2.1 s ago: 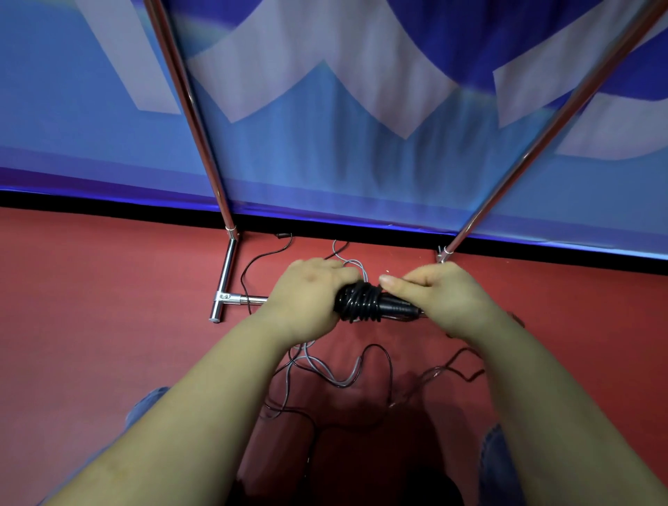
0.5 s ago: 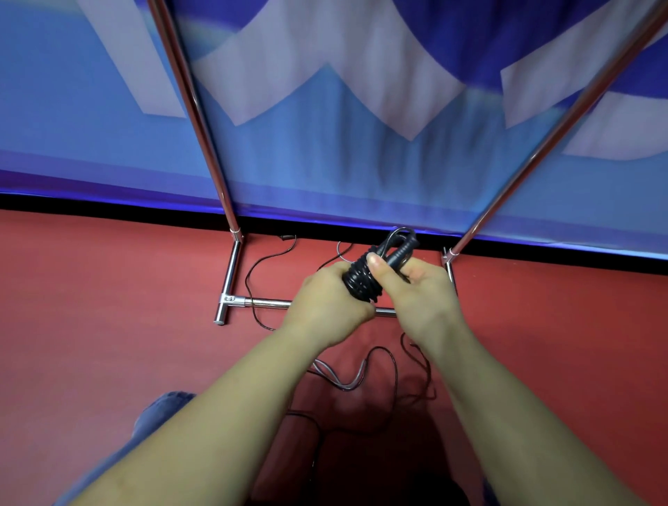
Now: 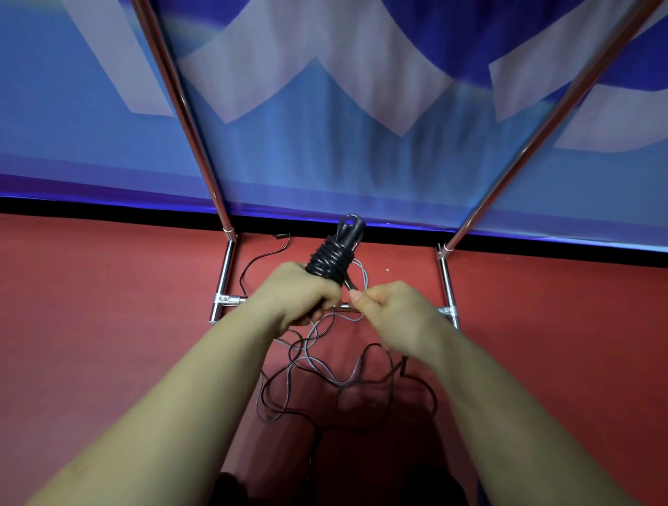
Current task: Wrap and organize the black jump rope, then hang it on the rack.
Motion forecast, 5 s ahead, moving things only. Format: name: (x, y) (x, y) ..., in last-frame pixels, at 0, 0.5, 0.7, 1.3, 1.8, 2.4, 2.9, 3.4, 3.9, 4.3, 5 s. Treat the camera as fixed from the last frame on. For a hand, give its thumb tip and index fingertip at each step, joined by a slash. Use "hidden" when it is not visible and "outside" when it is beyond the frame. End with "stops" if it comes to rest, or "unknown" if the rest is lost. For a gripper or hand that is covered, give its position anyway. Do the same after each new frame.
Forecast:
black jump rope: (330, 261) (349, 337) (369, 340) (339, 248) (334, 283) (371, 333) (353, 259) (332, 281) (376, 333) (369, 266) (362, 275)
left hand: (333, 305)/(330, 299) (322, 363)/(326, 354) (336, 362)/(348, 348) (346, 289)/(342, 275) (315, 305)/(319, 295) (347, 375)/(355, 353) (356, 316)/(350, 295) (321, 312)/(322, 300) (349, 377)/(356, 356) (373, 332)/(371, 308) (381, 300)/(372, 250)
right hand: (348, 289)/(368, 321) (337, 321)/(356, 322) (353, 311)/(383, 315) (373, 256)/(360, 282) (347, 307)/(377, 322) (374, 290)/(393, 301) (382, 260)/(363, 266) (354, 313)/(364, 322) (377, 283)/(389, 295) (400, 230)/(382, 242) (370, 253)/(364, 265)

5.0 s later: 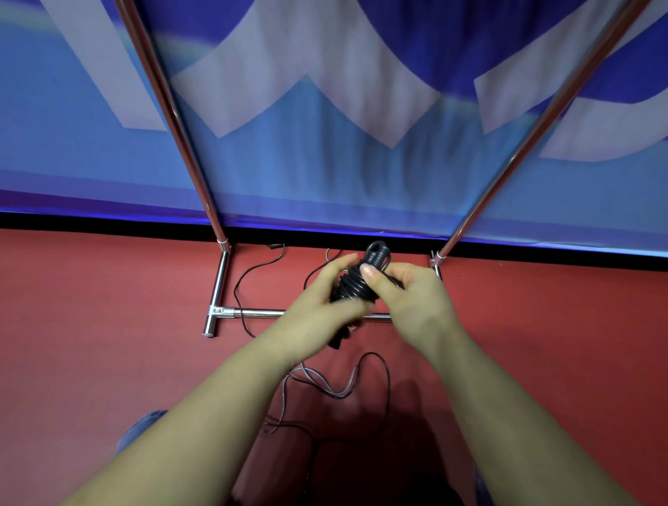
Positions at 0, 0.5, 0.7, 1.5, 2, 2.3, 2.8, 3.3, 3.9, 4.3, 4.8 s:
black jump rope: (355, 287) (333, 306) (340, 303) (330, 305) (329, 303) (323, 301) (337, 310) (341, 310) (331, 308) (343, 276) (357, 271)
left hand: (374, 312)/(364, 262) (332, 236)/(369, 300) (337, 247)/(358, 289) (341, 239)/(361, 286) (330, 239)/(348, 267) (329, 240)/(355, 265) (353, 253)/(368, 274) (354, 250)/(374, 275) (360, 252)/(358, 273) (372, 283)/(367, 256) (385, 280)/(372, 250)
right hand: (363, 265)/(357, 277) (346, 275)/(338, 290) (348, 279)/(343, 275) (346, 280)/(345, 257) (350, 274)/(360, 264) (353, 252)/(350, 293) (344, 264)/(358, 253) (359, 267)/(368, 259) (351, 274)/(357, 220) (350, 262)/(366, 254) (410, 248)/(398, 251)

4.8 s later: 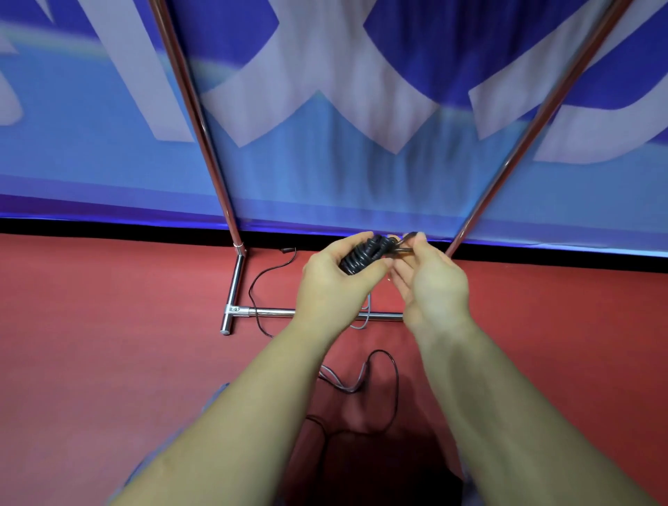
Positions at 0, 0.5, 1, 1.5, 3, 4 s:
black jump rope: (365, 255) (412, 326) hidden hidden outside hidden
left hand: (390, 260)/(378, 235) (490, 399)/(508, 351) unknown
right hand: (412, 234)/(401, 236) (487, 205)/(478, 221) unknown

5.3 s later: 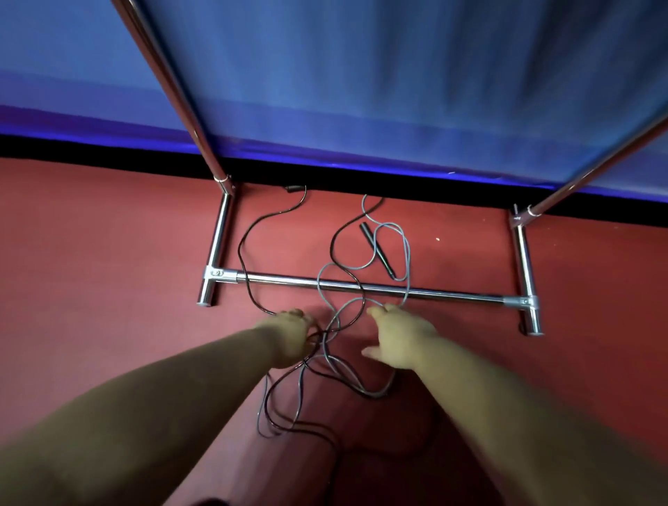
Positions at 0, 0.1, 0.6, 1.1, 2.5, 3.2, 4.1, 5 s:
black jump rope: (318, 349) (318, 349) (309, 360) hidden hidden hidden hidden hidden
left hand: (313, 341)/(316, 317) (301, 355)/(316, 334) (306, 364)/(308, 360) (376, 305)/(357, 306) (538, 423)/outside (591, 350)/(583, 422) (425, 258)/(469, 301) (500, 274)/(533, 329)
right hand: (361, 349)/(368, 309) (355, 352)/(357, 323) (334, 372)/(334, 361) (411, 339)/(412, 325) unknown

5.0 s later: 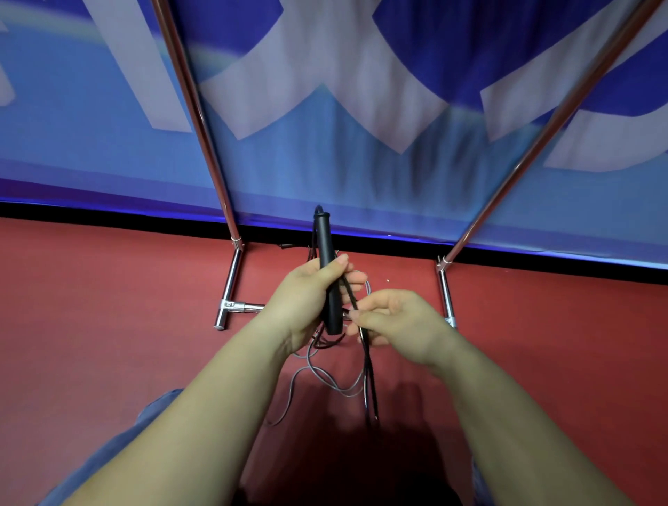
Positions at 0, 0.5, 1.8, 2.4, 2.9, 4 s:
black jump rope: (334, 287) (344, 281) (321, 282) (334, 292) (325, 289) (323, 285)
left hand: (349, 257)/(354, 267) (346, 283)/(340, 295) (339, 271)/(342, 275) (354, 274)/(362, 282) (345, 268)/(347, 271) (342, 257)/(350, 255)
right hand: (345, 314)/(346, 318) (425, 256)/(423, 268) (407, 266)/(401, 257) (386, 268)/(376, 273) (363, 323)/(353, 306) (360, 312)/(362, 323)

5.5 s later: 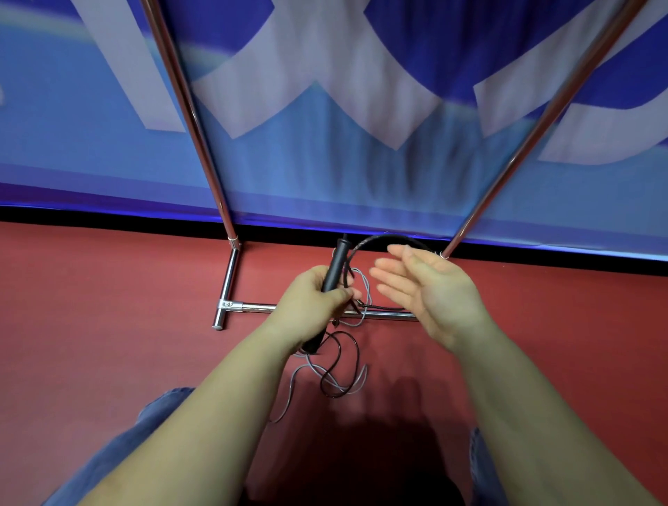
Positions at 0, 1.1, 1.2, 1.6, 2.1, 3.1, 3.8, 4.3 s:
black jump rope: (333, 289) (327, 296) (326, 297) (344, 300) (320, 293) (356, 323) (377, 282) (302, 233)
left hand: (353, 294)/(351, 285) (351, 282)/(351, 280) (349, 278)/(352, 278) (364, 296)/(368, 288) (339, 275)/(341, 267) (386, 318)/(388, 309) (395, 320)/(390, 308) (319, 232)/(328, 236)
right hand: (396, 251)/(384, 249) (359, 305)/(356, 294) (350, 331)/(348, 329) (400, 258)/(390, 255) (355, 325)/(350, 312) (398, 244)/(381, 275) (439, 228)/(427, 265) (354, 287)/(358, 330)

